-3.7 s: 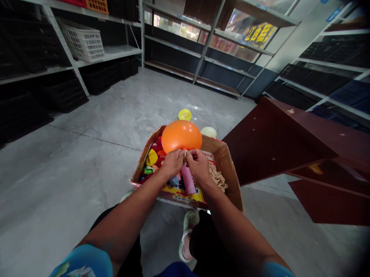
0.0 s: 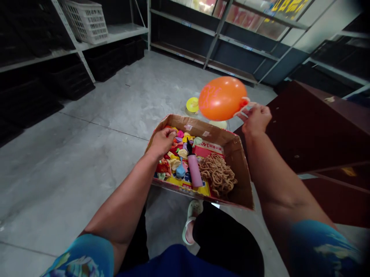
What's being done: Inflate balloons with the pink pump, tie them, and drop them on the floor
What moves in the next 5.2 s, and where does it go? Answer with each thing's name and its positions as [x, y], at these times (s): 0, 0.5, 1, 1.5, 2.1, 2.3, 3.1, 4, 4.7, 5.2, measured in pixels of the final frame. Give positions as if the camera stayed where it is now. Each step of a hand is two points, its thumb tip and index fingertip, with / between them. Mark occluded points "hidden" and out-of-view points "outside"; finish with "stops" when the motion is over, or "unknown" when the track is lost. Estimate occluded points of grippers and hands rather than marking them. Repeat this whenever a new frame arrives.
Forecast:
orange balloon: [223, 99] [231, 107] [152, 130] stops
red Hello Kitty balloon: hidden hidden hidden [174, 136] [161, 133] [160, 132] [160, 133] [168, 133] [166, 122] [176, 121]
pink hand pump: [194, 168] [194, 168] [194, 168] [194, 168] [195, 170] [194, 169] [202, 179] [196, 174] [226, 182] [219, 180]
short beige string: [245, 110] [218, 122] hidden hidden hidden hidden hidden hidden hidden hidden
left hand: [176, 133]/[178, 132] [173, 134]/[174, 135] [173, 135]/[174, 135] [177, 134]/[187, 149] [172, 130]/[171, 131] [173, 131]/[171, 127] [174, 129]/[174, 124] [178, 128]/[175, 141] [181, 130]/[181, 129] [187, 131]/[183, 135]
right hand: [257, 105]/[254, 106] [211, 127]/[210, 127] [176, 150]/[176, 151] [188, 140]/[185, 140] [189, 166]/[197, 162] [188, 171]/[194, 164] [207, 197]/[205, 169] [196, 192]/[199, 176] [228, 200]/[224, 176] [223, 202]/[217, 180]

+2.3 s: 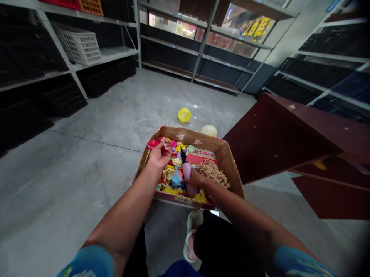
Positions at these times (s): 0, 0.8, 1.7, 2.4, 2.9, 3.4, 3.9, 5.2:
red Hello Kitty balloon: [153, 144] [153, 145] [160, 144] [158, 134] [166, 133] [163, 130] [166, 126] [161, 121]
pink hand pump: [188, 176] [195, 186] [189, 181] [219, 187] [215, 186] [216, 187] [214, 195] [212, 206]
left hand: [165, 141]/[163, 138] [166, 140]/[165, 135] [170, 139]/[167, 151] [172, 140]/[172, 140] [178, 141]/[174, 145] [175, 139]/[171, 143] [180, 142]/[175, 143] [176, 140]/[171, 141]
right hand: [183, 179]/[188, 172] [201, 202]/[197, 175] [190, 199]/[193, 183] [220, 203]/[215, 180] [216, 205]/[209, 185] [214, 204]/[209, 189] [216, 216]/[208, 197] unknown

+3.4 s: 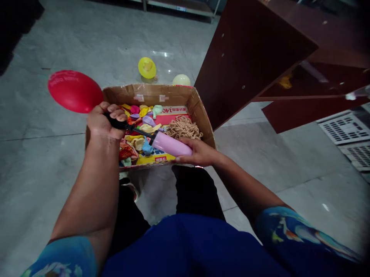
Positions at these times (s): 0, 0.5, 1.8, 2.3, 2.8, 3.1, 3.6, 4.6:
red Hello Kitty balloon: [76, 92] [80, 84] [69, 77] [76, 75] [72, 74] [69, 72] [57, 68] [52, 65]
pink hand pump: [170, 145] [172, 155] [173, 166] [156, 154] [165, 160] [151, 150] [172, 167] [163, 153]
left hand: [110, 102]/[104, 109] [119, 104]/[110, 107] [112, 103]/[106, 106] [116, 103]/[111, 106] [117, 101]/[111, 105] [118, 101]/[111, 106] [109, 100]/[103, 105] [109, 97]/[104, 104]
right hand: [177, 161]/[173, 148] [180, 171]/[173, 155] unknown

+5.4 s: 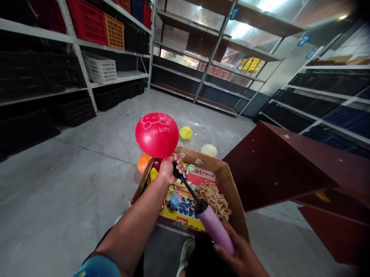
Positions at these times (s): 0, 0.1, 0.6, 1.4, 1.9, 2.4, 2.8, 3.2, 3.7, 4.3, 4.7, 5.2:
red Hello Kitty balloon: [157, 135] [156, 136] [150, 132] [149, 128] [150, 133] [147, 129] [151, 132] [148, 128] [149, 132] [140, 129] [150, 129] [136, 127]
pink hand pump: [214, 227] [206, 216] [213, 224] [204, 211] [203, 208] [213, 217] [202, 206] [206, 212] [200, 202] [220, 221] [192, 194] [213, 215]
left hand: [178, 157]/[175, 159] [180, 158]/[177, 160] [174, 155]/[169, 157] [172, 154]/[167, 156] [176, 156]/[170, 159] [172, 155]/[165, 157] [175, 156]/[170, 159] [174, 156]/[169, 158] [177, 157]/[172, 161] [170, 154]/[164, 157] [175, 157]/[170, 159] [166, 153]/[160, 155]
right hand: [216, 245]/[210, 224] [206, 232]/[203, 214] [216, 242]/[210, 219] [208, 230]/[206, 209] [205, 224]/[205, 206] [217, 234]/[215, 211] [205, 222]/[205, 204] [211, 229]/[209, 207] [204, 218]/[203, 199] [223, 236]/[220, 214] [196, 211]/[196, 194] [218, 230]/[214, 209]

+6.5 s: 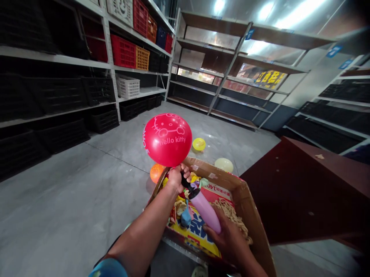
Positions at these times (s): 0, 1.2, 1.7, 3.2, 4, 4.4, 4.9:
red Hello Kitty balloon: [168, 139] [163, 141] [175, 138] [251, 160] [207, 160] [202, 156] [214, 165]
pink hand pump: [204, 209] [226, 220] [207, 215] [201, 217] stops
short beige string: hidden hidden hidden hidden [213, 207] [209, 190] [212, 179]
left hand: [186, 168]/[182, 168] [189, 165]/[193, 166] [187, 164]/[186, 172] [215, 190]/[211, 191] [192, 168]/[193, 174] [201, 174]/[202, 179] [203, 179]/[205, 185]
right hand: [209, 226]/[208, 206] [195, 194]/[196, 186] [207, 188]/[203, 192] [214, 179]/[211, 179] [211, 208]/[214, 212] [213, 192]/[213, 193] [222, 175]/[224, 177]

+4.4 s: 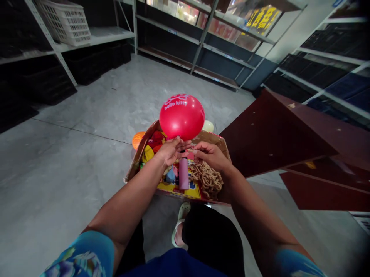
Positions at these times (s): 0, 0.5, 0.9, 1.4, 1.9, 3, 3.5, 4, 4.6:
red Hello Kitty balloon: [182, 117] [195, 125] [200, 133] [204, 124] [188, 122] [189, 118] [214, 135] [194, 122] [181, 120]
short beige string: [190, 151] [192, 139] [196, 140] [195, 139] [190, 141] [175, 139] [175, 139] [173, 142] [178, 141]
left hand: [182, 137]/[183, 142] [184, 141]/[186, 146] [188, 141]/[186, 147] [184, 139]/[184, 146] [183, 140]/[183, 144] [181, 138]/[179, 144] [179, 138]/[175, 142] [174, 140]/[172, 145] [176, 141]/[178, 146]
right hand: [194, 152]/[194, 153] [203, 134]/[205, 135] [209, 133]/[211, 136] [213, 131]/[215, 135] [203, 134]/[205, 137] [184, 147]/[183, 150] unknown

